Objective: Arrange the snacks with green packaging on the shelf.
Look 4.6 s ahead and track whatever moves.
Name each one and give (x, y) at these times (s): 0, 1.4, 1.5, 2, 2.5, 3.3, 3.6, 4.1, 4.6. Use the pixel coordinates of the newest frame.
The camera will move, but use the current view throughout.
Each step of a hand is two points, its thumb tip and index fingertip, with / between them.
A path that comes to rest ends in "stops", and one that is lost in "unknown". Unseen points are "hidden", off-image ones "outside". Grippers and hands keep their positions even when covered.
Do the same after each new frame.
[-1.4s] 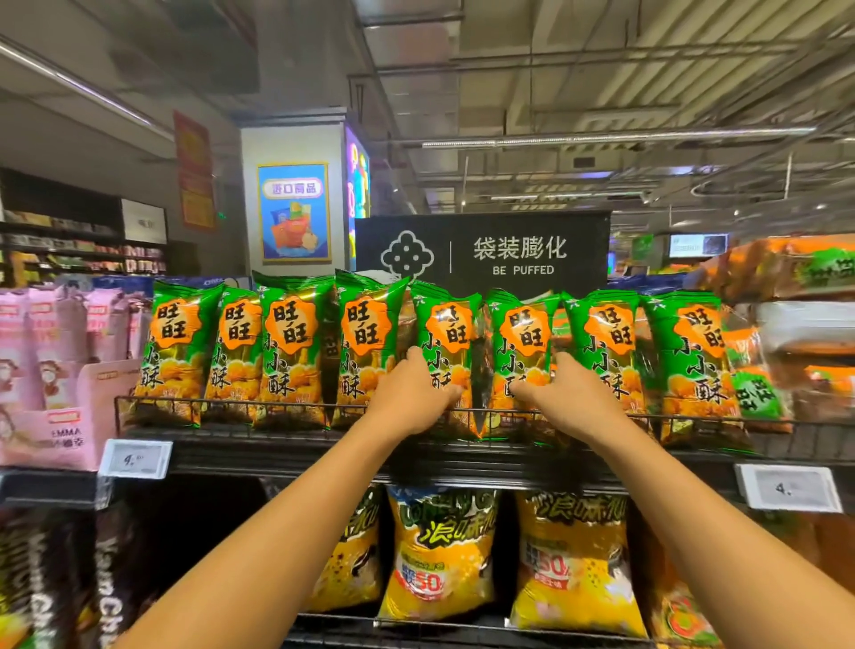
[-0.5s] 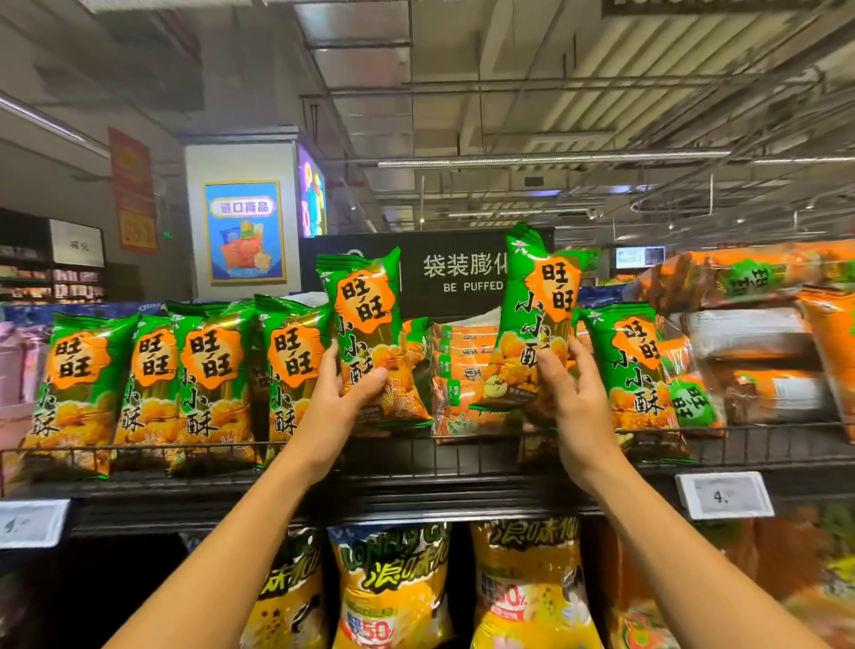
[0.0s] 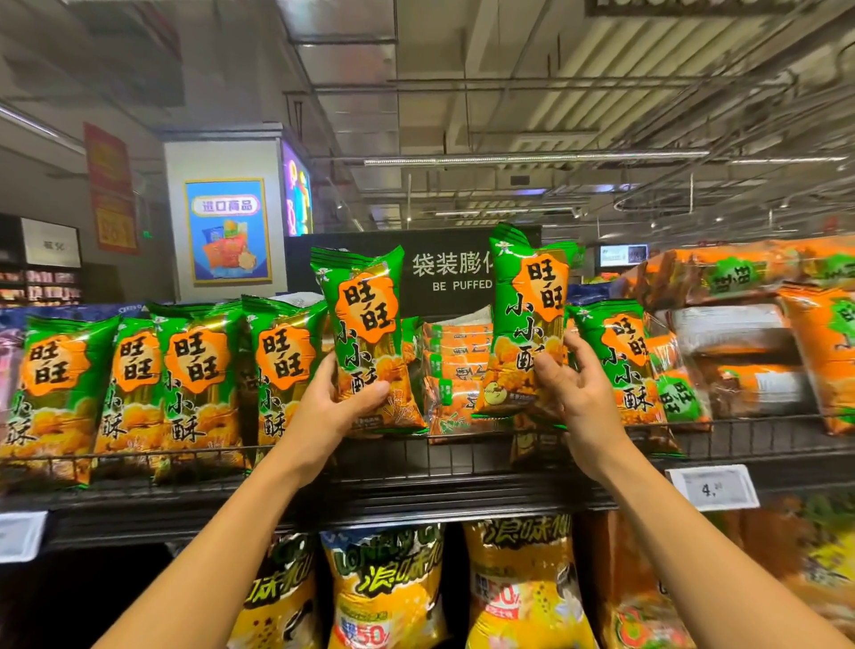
green and orange snack bag: (369, 337) (382, 345) (382, 342) (395, 356) (373, 362) (369, 363) (362, 320) (380, 347) (386, 335)
green and orange snack bag: (529, 324) (522, 335) (523, 336) (523, 346) (545, 350) (550, 363) (565, 310) (555, 333) (543, 333)
left hand: (394, 388)/(359, 347) (393, 413)/(384, 359) (394, 414)/(380, 357) (406, 444)/(394, 366) (388, 422)/(379, 361) (390, 420)/(382, 363) (390, 383)/(362, 339) (385, 332)/(401, 348) (389, 293)/(408, 328)
right hand: (531, 361)/(548, 328) (516, 400)/(528, 353) (515, 408)/(525, 345) (508, 423)/(511, 352) (519, 415)/(538, 342) (528, 412)/(539, 350) (562, 366)/(554, 331) (572, 327)/(535, 335) (549, 292)/(514, 341)

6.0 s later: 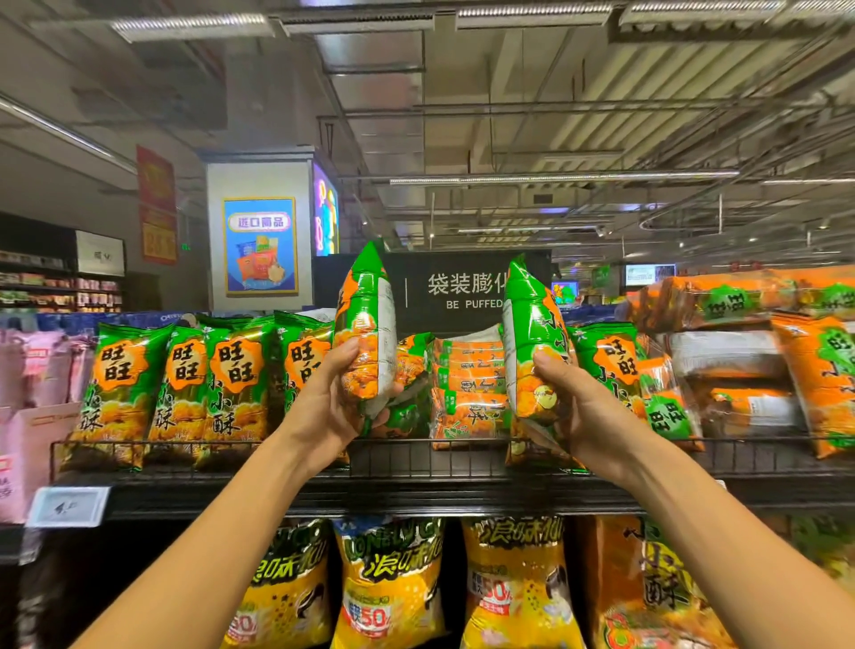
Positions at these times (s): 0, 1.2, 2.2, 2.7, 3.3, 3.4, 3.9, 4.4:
green and orange snack bag: (366, 335) (376, 354) (382, 350) (379, 369) (374, 380) (373, 378) (370, 370) (368, 357)
left hand: (364, 347)/(386, 347) (360, 368)/(393, 357) (364, 373)/(402, 360) (351, 430)/(381, 386) (345, 433)/(378, 395) (348, 415)/(384, 390) (347, 378)/(407, 365) (341, 361)/(397, 362)
right hand: (534, 365)/(518, 363) (559, 370)/(526, 369) (569, 385)/(525, 374) (566, 433)/(523, 384) (557, 446)/(518, 388) (558, 431)/(516, 385) (573, 352)/(501, 364) (579, 364)/(518, 365)

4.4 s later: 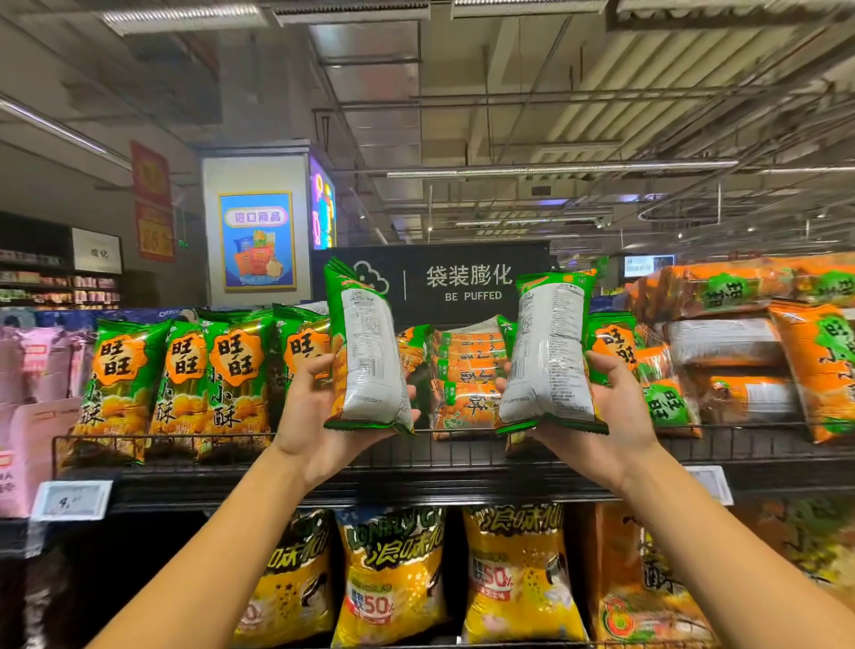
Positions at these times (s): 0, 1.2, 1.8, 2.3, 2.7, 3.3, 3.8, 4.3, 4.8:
green and orange snack bag: (367, 348) (387, 373) (385, 385) stops
green and orange snack bag: (550, 353) (469, 361) (460, 383) (461, 375) stops
green and orange snack bag: hidden (541, 376) (541, 376) (541, 376) (541, 376) (541, 376) (543, 367) (562, 331) (535, 355)
green and orange snack bag: (613, 352) (613, 352) (613, 352) (613, 352) (613, 352) (613, 352) (644, 367) (665, 328) (687, 342)
left hand: (341, 352)/(397, 352) (413, 389)/(349, 347) (401, 390)/(353, 373) (388, 405)/(359, 366) (411, 406)/(394, 357) (553, 389)/(508, 352) (569, 406)/(506, 362) (584, 384)/(545, 328) (559, 414)/(541, 365)
right hand: (578, 353)/(517, 355) (434, 383)/(501, 347) (445, 401)/(495, 367) (468, 390)/(496, 358) (527, 399)/(539, 348) (620, 385)/(650, 352) (617, 400)/(625, 376) (653, 372)/(658, 322) (655, 395)/(643, 355)

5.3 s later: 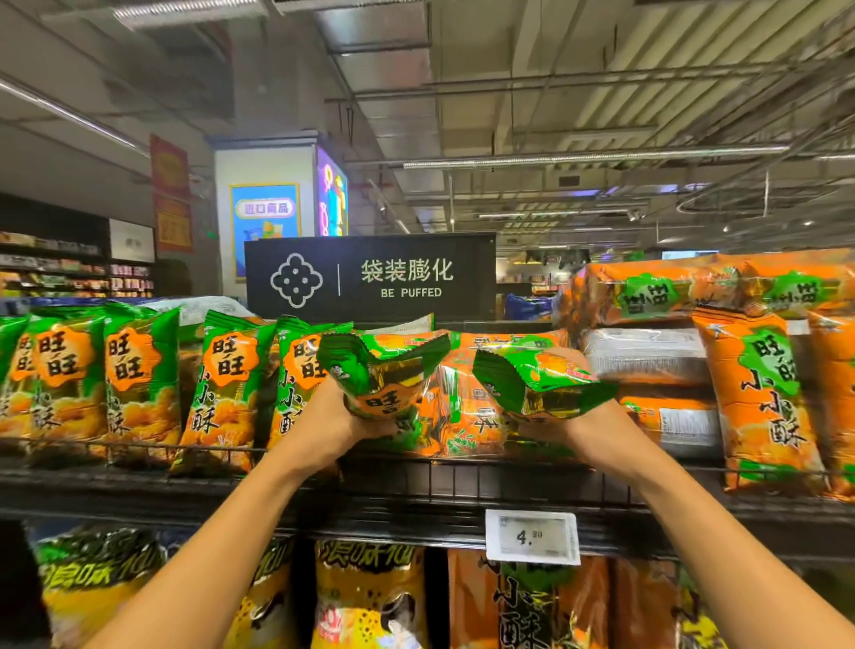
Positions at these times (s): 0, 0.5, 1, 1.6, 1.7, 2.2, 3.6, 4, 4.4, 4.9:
green and orange snack bag: (385, 376) (381, 376) (388, 376) (384, 378) (376, 359) (373, 338) (388, 371) (392, 369) (380, 347) (381, 370)
green and orange snack bag: (538, 385) (545, 381) (554, 384) (562, 384) (556, 361) (565, 331) (561, 376) (551, 373) (544, 371) (542, 374)
left hand: (399, 430)/(404, 380) (399, 438)/(404, 392) (399, 439)/(404, 390) (399, 434)/(397, 384) (400, 433)/(384, 376) (385, 396)/(366, 352) (372, 362)/(391, 375) (379, 371)/(394, 377) (378, 372)/(385, 362) (367, 355)/(389, 382)
right hand: (516, 423)/(525, 360) (513, 420)/(525, 359) (517, 420)/(527, 363) (515, 420)/(513, 374) (508, 423)/(515, 373) (547, 379)/(541, 357) (580, 341)/(534, 364) (567, 351)/(539, 355) (554, 359)/(539, 363) (549, 364)/(534, 367)

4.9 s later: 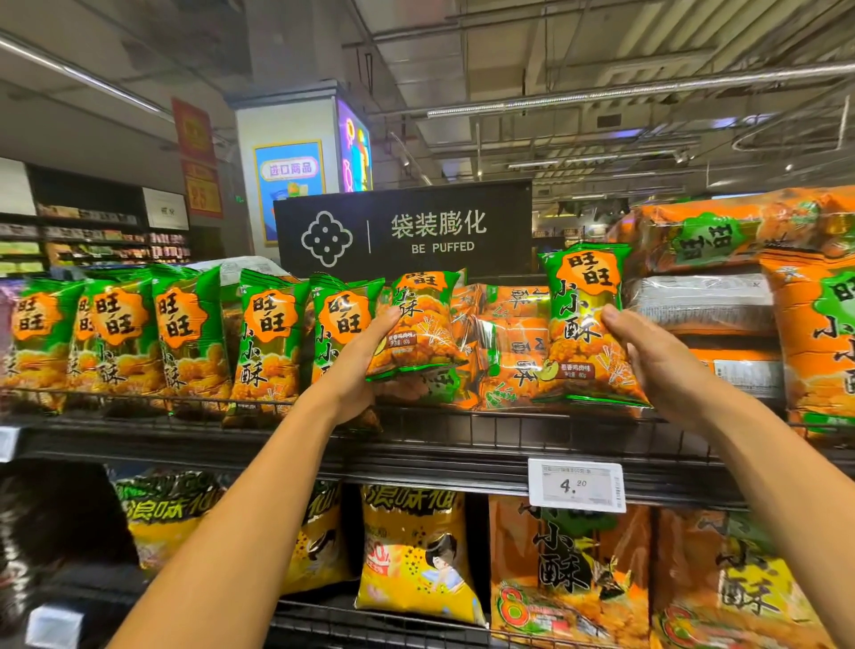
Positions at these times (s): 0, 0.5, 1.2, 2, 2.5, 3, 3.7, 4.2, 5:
green and orange snack bag: (419, 324) (419, 300) (415, 299) (422, 302) (425, 303) (440, 280) (442, 298) (412, 300) (393, 310)
green and orange snack bag: (588, 325) (593, 318) (594, 306) (573, 321) (565, 337) (564, 333) (589, 295) (590, 306) (641, 320)
left hand: (406, 308)/(428, 335) (421, 344)/(408, 319) (424, 347)/(422, 327) (424, 344)/(421, 324) (425, 349)/(415, 322) (447, 347)/(424, 295) (400, 370)/(378, 303) (389, 377)/(353, 306) (404, 382)/(352, 309)
right hand: (598, 314)/(578, 319) (597, 320)/(589, 315) (597, 315)/(585, 308) (577, 338)/(574, 319) (572, 356)/(566, 347) (574, 350)/(570, 333) (581, 327)/(600, 298) (621, 374)/(655, 312) (632, 386)/(686, 291)

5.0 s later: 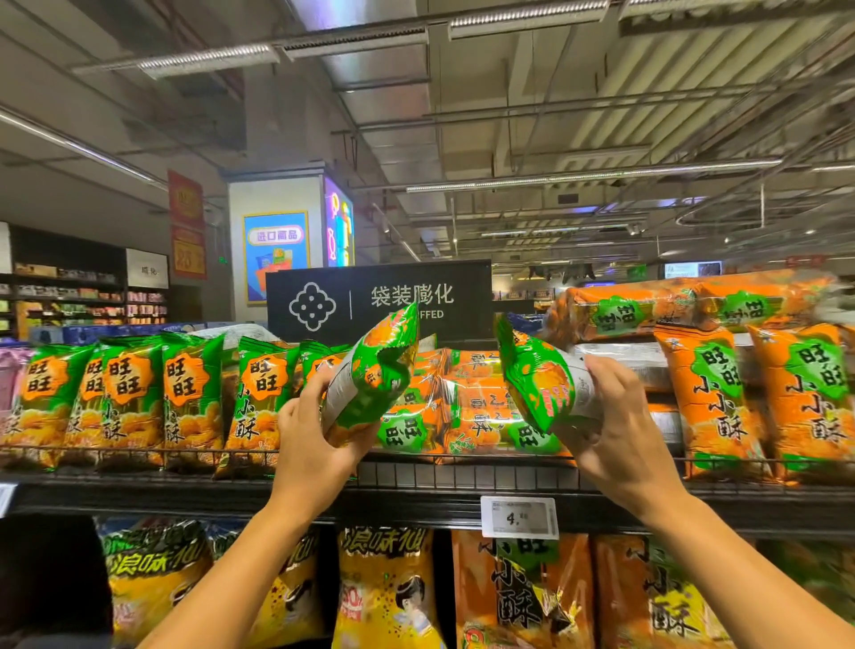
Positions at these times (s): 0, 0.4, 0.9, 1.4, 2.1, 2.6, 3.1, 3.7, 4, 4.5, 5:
green and orange snack bag: (370, 373) (373, 360) (395, 377) (404, 390) (393, 350) (389, 402) (386, 404) (474, 403) stops
green and orange snack bag: (548, 381) (573, 342) (557, 376) (550, 382) (517, 362) (474, 405) (468, 409) stops
left hand: (378, 433)/(337, 373) (398, 430)/(371, 381) (376, 370)/(412, 386) (401, 397)/(424, 397) (404, 388)/(366, 349) (399, 420)/(363, 374) (398, 424)/(360, 378) (431, 416)/(413, 363) (522, 436)/(522, 395) (689, 424)/(681, 404) (765, 438)/(672, 394)
right hand: (558, 433)/(582, 359) (538, 410)/(567, 355) (584, 345)/(540, 358) (564, 352)/(523, 370) (492, 394)/(508, 365) (461, 415)/(484, 402) (458, 416)/(485, 392) (548, 417)/(568, 371) (708, 445)/(705, 401) outside (814, 440)/(821, 391)

